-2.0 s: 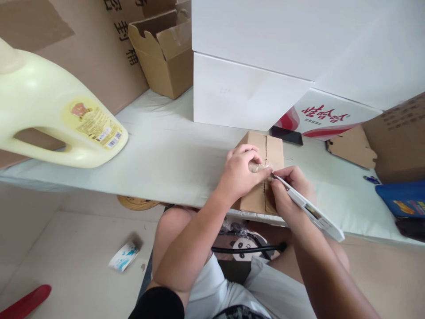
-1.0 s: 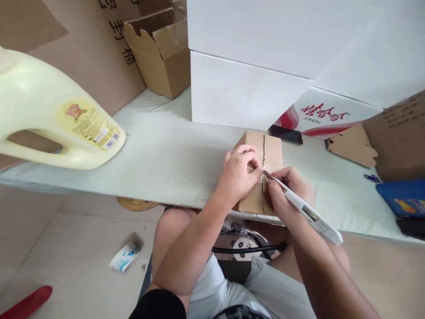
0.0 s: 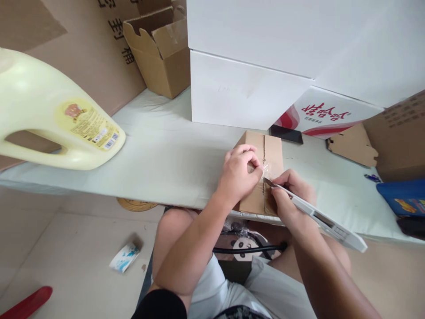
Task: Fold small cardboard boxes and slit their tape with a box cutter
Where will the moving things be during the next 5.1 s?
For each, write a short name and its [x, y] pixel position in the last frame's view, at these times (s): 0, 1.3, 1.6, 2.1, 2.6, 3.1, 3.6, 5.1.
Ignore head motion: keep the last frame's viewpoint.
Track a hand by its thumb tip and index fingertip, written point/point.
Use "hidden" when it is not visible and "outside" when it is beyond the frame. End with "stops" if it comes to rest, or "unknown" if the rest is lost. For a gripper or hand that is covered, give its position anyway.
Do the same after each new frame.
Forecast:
small brown cardboard box: [260, 175] [260, 174] [260, 174] [259, 173] [261, 174] [264, 183] [260, 181] [264, 166]
white box cutter: [315, 215] [315, 219] [314, 220] [317, 222] [305, 206] [298, 197] [290, 187] hidden
left hand: [258, 166]/[258, 170] [255, 158]/[258, 167] [256, 158]/[258, 167] [255, 159]/[257, 170] [255, 162]/[257, 171] [274, 200]/[283, 177] [267, 189]/[266, 174] [241, 169]/[243, 152]

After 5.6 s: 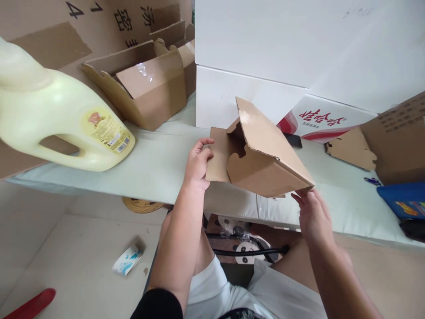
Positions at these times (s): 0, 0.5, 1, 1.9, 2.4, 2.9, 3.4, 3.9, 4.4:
small brown cardboard box: [260, 152] [266, 167] [261, 165] [266, 174] [264, 186] [278, 186] [274, 207] [272, 207] [265, 195]
left hand: [213, 155]/[212, 143] [234, 166]/[240, 155] [236, 182]/[236, 155] [224, 161]/[222, 152] [223, 165]/[228, 161] [227, 158]/[231, 151] [237, 174]/[242, 166] [241, 176]/[244, 168] [223, 153]/[227, 151]
right hand: [307, 191]/[296, 185] [294, 199]/[303, 185] [288, 192]/[285, 190] [300, 195]/[299, 190] [308, 209]/[301, 206] unknown

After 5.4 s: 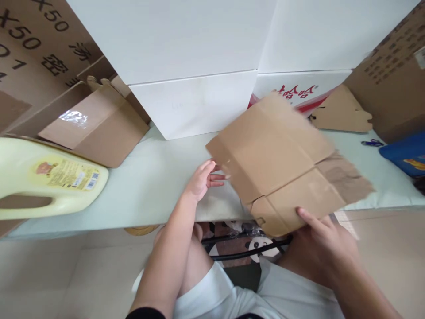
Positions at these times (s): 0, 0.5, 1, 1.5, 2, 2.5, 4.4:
small brown cardboard box: [286, 164] [391, 114] [372, 107] stops
small brown cardboard box: [90, 124] [90, 124] [90, 124] [90, 124] [90, 124] [105, 128] [154, 158]
left hand: [219, 162]/[222, 163] [221, 162]/[223, 167] [220, 164]/[221, 166] [184, 159]/[188, 164] [146, 168]/[151, 174] [103, 137]/[83, 120] [106, 127]/[111, 129]
right hand: [297, 206]/[286, 194] [372, 153]/[402, 158] [320, 139]/[316, 150] [206, 178]/[202, 169] [189, 194]/[186, 183] [191, 193]/[187, 183] [194, 188]/[189, 175]

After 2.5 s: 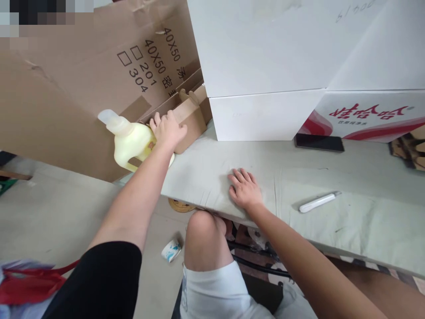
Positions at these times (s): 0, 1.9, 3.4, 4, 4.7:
small brown cardboard box: [183, 122] [208, 150] [297, 185] [290, 181] [282, 166]
left hand: [184, 129]/[176, 115] [190, 122]/[190, 124] [274, 189]/[268, 166] [273, 162]/[269, 148] [246, 146]/[249, 146]
right hand: [231, 187]/[228, 177] [235, 183]/[233, 171] [322, 193]/[323, 182] [328, 200]/[317, 187] [345, 195]/[327, 166]

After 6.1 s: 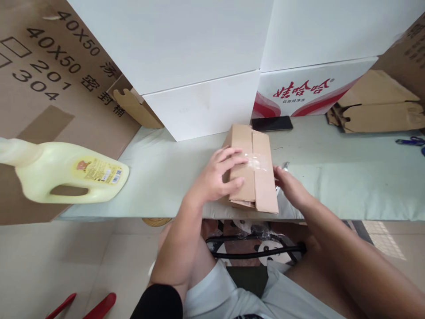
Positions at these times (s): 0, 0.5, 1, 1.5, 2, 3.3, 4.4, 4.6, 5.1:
white box cutter: [284, 168] [276, 177] [278, 167] [292, 168] [293, 166] [303, 171] [314, 193] [315, 194] [312, 187]
small brown cardboard box: [251, 170] [238, 169] [241, 169] [240, 168] [239, 168] [268, 184] stops
left hand: [243, 181]/[247, 166] [232, 178]/[231, 165] [235, 177]/[234, 163] [234, 177]/[231, 162] [234, 177]/[231, 161] [264, 194]/[265, 173] [265, 195]/[261, 169] [266, 195]/[256, 163] [265, 192]/[256, 161]

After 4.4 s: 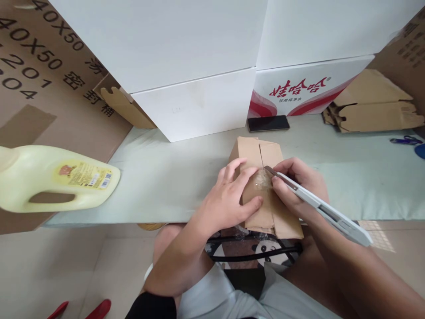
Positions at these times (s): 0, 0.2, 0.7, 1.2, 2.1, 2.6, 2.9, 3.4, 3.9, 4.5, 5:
white box cutter: [319, 206] [320, 207] [323, 209] [331, 210] [345, 209] [345, 201] [345, 201] [344, 200] [343, 185] [337, 187] [344, 188]
small brown cardboard box: [267, 188] [268, 188] [268, 186] [268, 186] [268, 187] [266, 187] [266, 187] [265, 187] [263, 187] [260, 187] [251, 185]
left hand: [263, 200]/[259, 172] [264, 199]/[253, 165] [263, 196]/[253, 164] [263, 195]/[252, 162] [262, 195]/[252, 162] [261, 194]/[252, 161] [260, 193]/[251, 161] [259, 193]/[250, 161] [256, 192]/[248, 161] [253, 191]/[245, 161] [251, 191]/[234, 159]
right hand: [273, 181]/[274, 177] [273, 181]/[275, 178] [274, 181]/[275, 180] [277, 184]/[277, 183] [279, 186]/[282, 188] [282, 191]/[285, 197] [281, 193]/[285, 200] [284, 189]/[290, 195] [293, 180]/[296, 182] [289, 183]/[293, 185] [297, 170]/[300, 170]

